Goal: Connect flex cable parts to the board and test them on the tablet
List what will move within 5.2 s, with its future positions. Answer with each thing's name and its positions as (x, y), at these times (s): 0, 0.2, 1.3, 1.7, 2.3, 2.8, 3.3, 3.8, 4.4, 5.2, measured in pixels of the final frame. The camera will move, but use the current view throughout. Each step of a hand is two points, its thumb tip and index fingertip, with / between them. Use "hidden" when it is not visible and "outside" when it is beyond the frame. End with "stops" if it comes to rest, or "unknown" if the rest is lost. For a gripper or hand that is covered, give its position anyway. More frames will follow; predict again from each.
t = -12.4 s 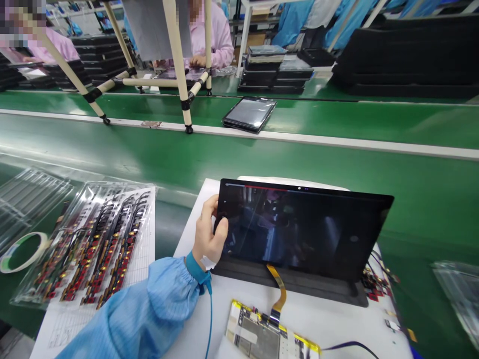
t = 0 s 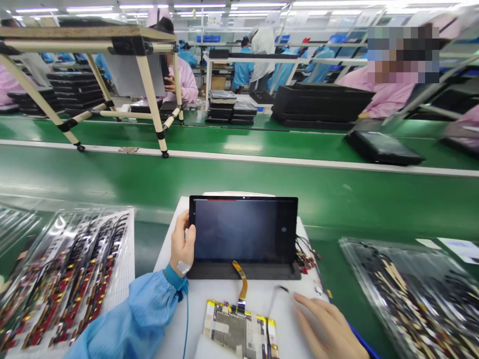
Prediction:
white foam sheet: (213, 350) (213, 350) (175, 325) (158, 314) stops
right hand: (302, 315)/(295, 299) (293, 310)/(285, 294) (266, 288)/(261, 266) (278, 295)/(268, 280) outside/(266, 353) outside/(263, 355) outside/(267, 357) outside/(265, 357) outside/(265, 358) outside

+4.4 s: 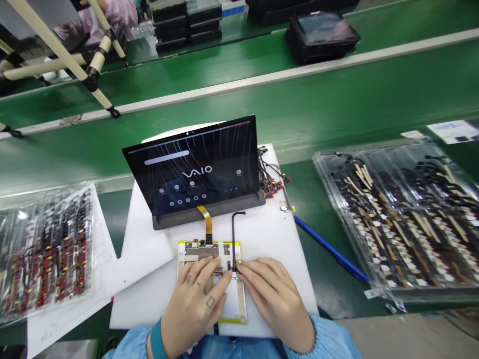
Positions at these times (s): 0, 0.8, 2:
left hand: (219, 284)/(232, 272) (233, 292)/(234, 270) (146, 267)/(140, 247)
right hand: (246, 273)/(237, 267) (249, 272)/(237, 269) (228, 215)/(218, 203)

